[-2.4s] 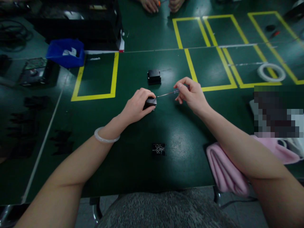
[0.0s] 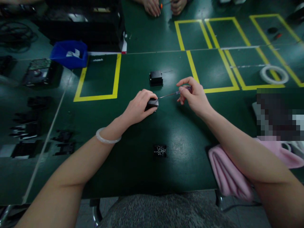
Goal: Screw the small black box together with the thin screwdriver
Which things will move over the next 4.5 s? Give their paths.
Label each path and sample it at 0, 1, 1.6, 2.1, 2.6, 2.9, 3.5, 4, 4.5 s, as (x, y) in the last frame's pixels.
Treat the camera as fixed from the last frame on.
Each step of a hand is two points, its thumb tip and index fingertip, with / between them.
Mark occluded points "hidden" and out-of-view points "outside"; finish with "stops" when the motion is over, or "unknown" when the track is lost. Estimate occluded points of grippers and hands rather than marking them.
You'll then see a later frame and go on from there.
thin screwdriver with purple handle: (176, 93) (176, 93) (177, 94) (177, 93) (177, 90) (171, 90) (165, 100) (172, 91) (173, 91)
small black box cover: (152, 103) (152, 102) (153, 102) (152, 102) (152, 103) (154, 104) (157, 107) (156, 106) (156, 104)
small black box base: (153, 106) (152, 105) (153, 106) (152, 106) (152, 108) (154, 108) (157, 111) stops
left hand: (155, 107)/(156, 100) (154, 107)/(156, 100) (154, 107)/(157, 100) (155, 108)/(157, 100) (155, 109)/(157, 99) (157, 111)/(158, 100) (161, 115)/(161, 103) (160, 113)/(160, 101) (159, 111)/(159, 100)
right hand: (175, 87)/(178, 87) (176, 87)/(178, 87) (174, 86)/(179, 90) (175, 87)/(180, 92) (177, 85)/(178, 89) (169, 98)/(167, 96) (167, 106)/(165, 105) (170, 99)/(171, 98) (171, 97)/(173, 97)

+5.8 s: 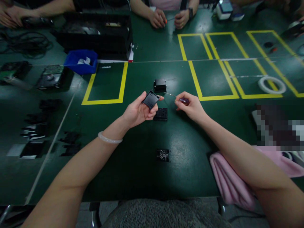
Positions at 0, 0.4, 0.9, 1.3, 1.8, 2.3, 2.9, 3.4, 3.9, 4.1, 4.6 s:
thin screwdriver with purple handle: (177, 98) (176, 97) (176, 97) (177, 97) (177, 96) (176, 97) (176, 97) (175, 98) (169, 104) (168, 105) (165, 111)
small black box cover: (151, 99) (150, 100) (151, 101) (157, 101) (157, 123) (155, 135) (169, 135) (172, 134) stops
small black box base: (161, 115) (161, 115) (161, 115) (161, 115) (161, 115) (161, 115) (161, 115) (159, 116) (152, 129) (152, 132) (153, 135)
left hand: (147, 85)/(165, 100) (148, 87)/(165, 101) (150, 91)/(165, 101) (154, 99)/(162, 100) (158, 129)/(159, 118) (157, 141)/(159, 131) (171, 142)/(169, 131) (157, 120)/(157, 111) (150, 135)/(151, 125) (150, 137)/(152, 127) (157, 127)/(158, 122)
right hand: (174, 103)/(177, 103) (174, 104)/(176, 103) (174, 104)/(176, 103) (175, 103)/(177, 103) (175, 102)/(177, 103) (173, 104)/(174, 104) (173, 104)/(174, 105) (173, 104)/(174, 105) (169, 113)/(169, 114) (168, 114)/(168, 114) (166, 120)/(166, 120)

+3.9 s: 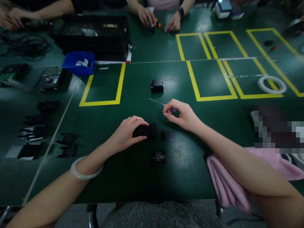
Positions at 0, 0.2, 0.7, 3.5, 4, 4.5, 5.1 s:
thin screwdriver with purple handle: (165, 105) (164, 106) (160, 112) (161, 71) (156, 88) (157, 103) (173, 102)
small black box base: (149, 130) (149, 133) (149, 137) stops
small black box with corner screws: (157, 86) (157, 86) (157, 86) (157, 86) (156, 97) (157, 112) (156, 114)
left hand: (146, 136)/(148, 126) (146, 139)/(148, 128) (152, 129)/(153, 123) unknown
right hand: (165, 115)/(165, 115) (164, 115)/(164, 116) (161, 122)/(161, 122) (161, 92)/(156, 74) (157, 101)/(152, 92) (159, 116)/(153, 107) (171, 118)/(168, 105)

